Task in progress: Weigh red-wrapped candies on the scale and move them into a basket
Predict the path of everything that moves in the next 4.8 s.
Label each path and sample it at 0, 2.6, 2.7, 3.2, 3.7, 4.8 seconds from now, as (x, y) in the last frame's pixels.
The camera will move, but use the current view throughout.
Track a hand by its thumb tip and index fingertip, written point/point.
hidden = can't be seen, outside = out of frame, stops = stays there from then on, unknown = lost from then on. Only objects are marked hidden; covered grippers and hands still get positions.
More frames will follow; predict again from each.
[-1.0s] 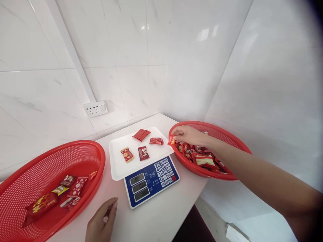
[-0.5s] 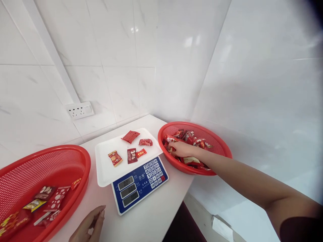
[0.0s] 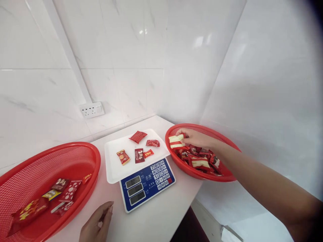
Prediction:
red candy with pale lettering: hidden (174, 137) (159, 136) (125, 143) stops
bunch of red and gold candy packets: hidden hidden hidden (177, 198) (167, 221) (168, 217)
right hand: (183, 141)/(177, 137) (172, 133)/(174, 135) (161, 132)/(163, 133) (157, 187)/(156, 189) (153, 214)/(150, 221) (158, 207)/(156, 213)

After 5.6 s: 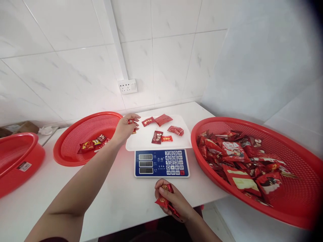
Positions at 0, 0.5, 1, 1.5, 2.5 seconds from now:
red candy with gold edges: (133, 125) hidden hidden hidden (136, 184)
dark red candy with white emblem: (157, 137) (158, 140) (151, 136) (158, 143) (150, 174)
left hand: (137, 126)/(140, 119) (163, 133)/(161, 127) (157, 128)/(156, 124) (162, 146)/(159, 141) (148, 167)/(145, 176)

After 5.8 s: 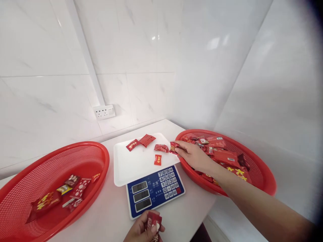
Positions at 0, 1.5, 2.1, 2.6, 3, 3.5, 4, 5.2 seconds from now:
dark red candy with white emblem: (155, 225) (159, 230) stops
small dark red candy with gold lettering: (174, 148) (148, 159) stops
red plastic basket: (1, 241) (1, 241) (1, 241) (1, 241) outside (6, 240) (52, 191) (52, 191)
right hand: (176, 148)/(169, 143) (156, 237)/(148, 226) (157, 239)/(148, 225) (158, 238)/(148, 227) (156, 238)/(147, 227) (158, 237)/(148, 226) (159, 238)/(148, 227) (159, 239)/(148, 229)

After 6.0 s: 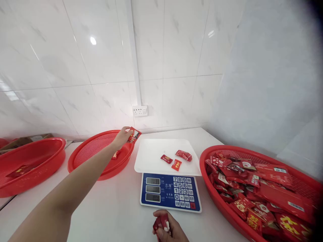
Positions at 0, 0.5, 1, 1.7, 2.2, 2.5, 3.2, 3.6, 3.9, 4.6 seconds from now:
dark red candy with white emblem: (161, 225) (161, 225) (162, 226) (161, 226) (162, 225) (163, 226) (162, 226) (161, 225) (161, 225) (167, 198)
larger plain red candy packet: (133, 135) hidden hidden hidden (111, 165) stops
crinkled red candy: (184, 155) (184, 155) (184, 155) (184, 155) (184, 155) (184, 155) (184, 155) (179, 151) hidden hidden
small bright red candy with yellow lettering: (176, 165) (176, 165) (176, 165) (176, 165) (177, 162) (145, 142) hidden hidden hidden hidden
left hand: (135, 132)/(134, 131) (132, 141)/(132, 137) (167, 158)/(168, 154) (147, 146)/(146, 142) (181, 166)/(181, 161) (148, 144)/(148, 139) (176, 154)/(178, 149) (182, 158)/(184, 152) (133, 141)/(138, 134) (162, 201)/(166, 193)
right hand: (158, 228)/(153, 216) (158, 229)/(153, 217) (157, 228)/(155, 216) (156, 227)/(154, 216) (158, 228)/(154, 215) (157, 227)/(154, 215) (157, 228)/(154, 216) (158, 230)/(154, 216) (159, 230)/(154, 216) (168, 194)/(166, 178)

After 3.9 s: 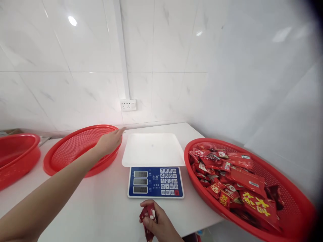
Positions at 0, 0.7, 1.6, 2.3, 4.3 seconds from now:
red candy with gold edges: hidden (152, 179) (140, 187) (146, 211) (170, 156)
dark red candy with white emblem: (148, 214) (153, 189) (156, 178) (151, 153) (151, 153)
left hand: (120, 136)/(125, 128) (148, 192)/(152, 185) (132, 181)/(137, 176) (142, 199)/(141, 200) unknown
right hand: (145, 219)/(140, 207) (154, 185)/(153, 170) (151, 176)/(153, 174) (138, 193)/(147, 200) (223, 152)/(219, 148)

